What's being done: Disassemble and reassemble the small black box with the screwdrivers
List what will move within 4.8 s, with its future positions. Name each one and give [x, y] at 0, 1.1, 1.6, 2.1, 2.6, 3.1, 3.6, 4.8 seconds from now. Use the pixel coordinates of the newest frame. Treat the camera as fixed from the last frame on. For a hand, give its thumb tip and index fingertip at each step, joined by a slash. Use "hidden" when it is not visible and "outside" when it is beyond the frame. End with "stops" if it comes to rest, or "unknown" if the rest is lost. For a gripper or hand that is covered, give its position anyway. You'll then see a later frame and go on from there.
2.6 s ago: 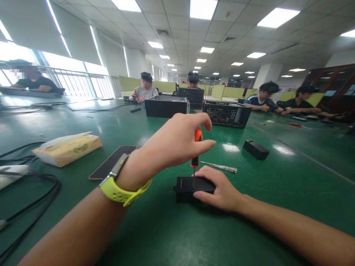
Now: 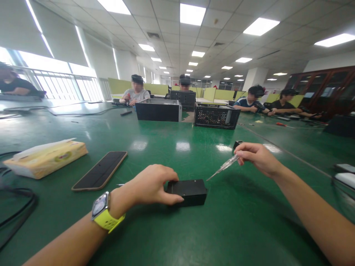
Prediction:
clear tester screwdriver: [225, 166] [220, 175] [223, 182] [223, 182] [218, 185] [224, 181] [215, 188] [205, 194]
right hand: [236, 153]/[235, 155] [228, 171]/[228, 172] [231, 188]/[228, 187] [232, 189]/[227, 188] [227, 192]/[222, 192] [230, 189]/[227, 189] [221, 195]/[219, 195] [199, 201]/[193, 183]

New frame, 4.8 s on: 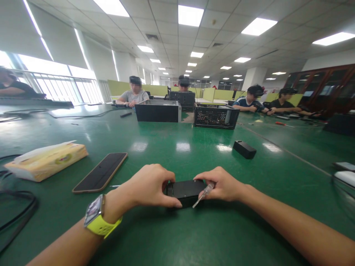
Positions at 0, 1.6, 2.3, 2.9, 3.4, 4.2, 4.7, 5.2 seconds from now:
orange and black screwdriver: hidden hidden hidden hidden [174, 193] [221, 151] [215, 160] [205, 162]
clear tester screwdriver: [204, 194] [276, 148] [238, 148] [213, 163] stops
small black box: [186, 193] [264, 152] [258, 155] stops
small black box: [244, 149] [244, 149] [230, 153] [182, 192] [190, 206] [194, 206] [196, 204] [194, 202]
left hand: [180, 206]/[170, 190] [181, 183]/[175, 179] [179, 184]/[175, 180] [176, 203]/[173, 181] [172, 180]/[183, 181] [194, 217]/[196, 192] [199, 213]/[196, 194] [212, 158]/[210, 131]
right hand: [198, 201]/[193, 183] [269, 145]/[278, 151] [234, 156]/[240, 154] [216, 164]/[217, 166] [206, 172]/[203, 168] [223, 161]/[217, 167] [225, 170]/[217, 181] [210, 186]/[200, 189]

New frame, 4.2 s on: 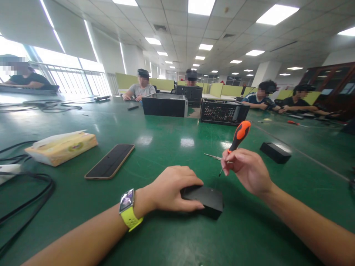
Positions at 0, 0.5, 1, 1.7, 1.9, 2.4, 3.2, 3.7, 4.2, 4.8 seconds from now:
orange and black screwdriver: [235, 146] [229, 154] [219, 156] [217, 158] [220, 157] [205, 160] [208, 156] [207, 157] [205, 155] [204, 153]
small black box: [202, 200] [205, 199] [204, 197] [204, 197] [204, 197] [204, 197] [204, 197] [204, 197] [202, 193] [201, 191]
left hand: [203, 211]/[205, 187] [208, 207]/[205, 189] [228, 151]/[227, 123] [232, 143]/[215, 141] [231, 147]/[232, 141] [213, 150]/[205, 149] [209, 148]/[209, 143] [213, 147]/[212, 139] [215, 145]/[213, 136] [214, 145]/[213, 136]
right hand: [236, 156]/[229, 162] [239, 165]/[231, 176] [222, 181]/[211, 184] [222, 177]/[208, 169] [223, 180]/[207, 169] [223, 177]/[208, 171] [217, 224]/[199, 181] [213, 218]/[204, 190] [210, 205]/[208, 190] [207, 200]/[208, 187]

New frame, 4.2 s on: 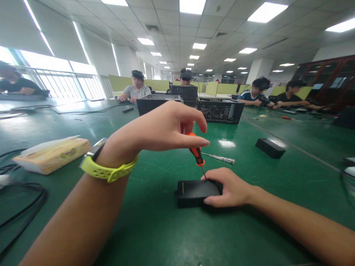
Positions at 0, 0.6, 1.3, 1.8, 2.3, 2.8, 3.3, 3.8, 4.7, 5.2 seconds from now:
orange and black screwdriver: [197, 155] [197, 153] [199, 151] [195, 156] [201, 153] [198, 155] [198, 153] [197, 154] [192, 153] [190, 153]
small black box: [199, 193] [197, 190] [198, 190] [197, 190] [198, 191] [198, 190] [198, 189] [199, 180] stops
left hand: [206, 145]/[205, 136] [206, 144]/[205, 135] [203, 142]/[207, 135] [208, 149]/[201, 141] [204, 146]/[205, 139] [203, 150]/[197, 142] [202, 149]/[201, 142] [204, 145]/[200, 140] [202, 144]/[196, 137] [201, 143]/[197, 136]
right hand: [207, 204]/[205, 190] [203, 200]/[204, 187] [204, 200]/[204, 187] [204, 201]/[203, 187] [205, 202]/[205, 187] [205, 202]/[205, 188] [204, 200]/[205, 186] [203, 189]/[204, 178] stops

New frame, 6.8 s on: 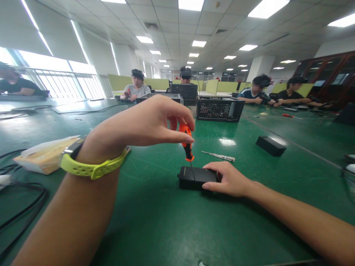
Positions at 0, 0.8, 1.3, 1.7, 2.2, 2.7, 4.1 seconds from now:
orange and black screwdriver: [189, 151] [188, 153] [189, 153] [193, 163] stops
small black box: [198, 178] [198, 178] [198, 178] [198, 193] stops
left hand: [195, 142]/[192, 135] [198, 143]/[189, 138] [195, 146]/[197, 137] [203, 154]/[203, 143] [205, 150]/[202, 140] [204, 154]/[203, 142] [201, 157]/[206, 149]
right hand: [203, 188]/[202, 175] [203, 187]/[202, 174] [204, 188]/[203, 175] [206, 204]/[201, 187] stops

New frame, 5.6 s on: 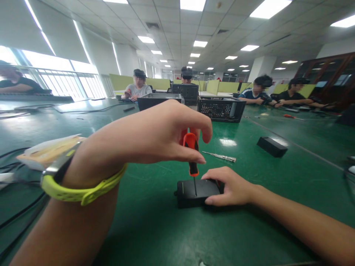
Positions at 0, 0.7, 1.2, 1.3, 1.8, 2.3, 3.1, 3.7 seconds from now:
left hand: [204, 162]/[203, 147] [201, 154]/[207, 147] [196, 150]/[211, 150] [200, 155]/[215, 150] [199, 154]/[213, 150] [195, 154]/[210, 149] [211, 162]/[205, 145] [204, 158]/[213, 146]
right hand: [207, 205]/[201, 186] [207, 206]/[202, 187] [206, 207]/[201, 187] [206, 207]/[201, 187] [206, 207]/[201, 187] [206, 206]/[201, 187] [206, 207]/[201, 187] [213, 164]/[214, 160]

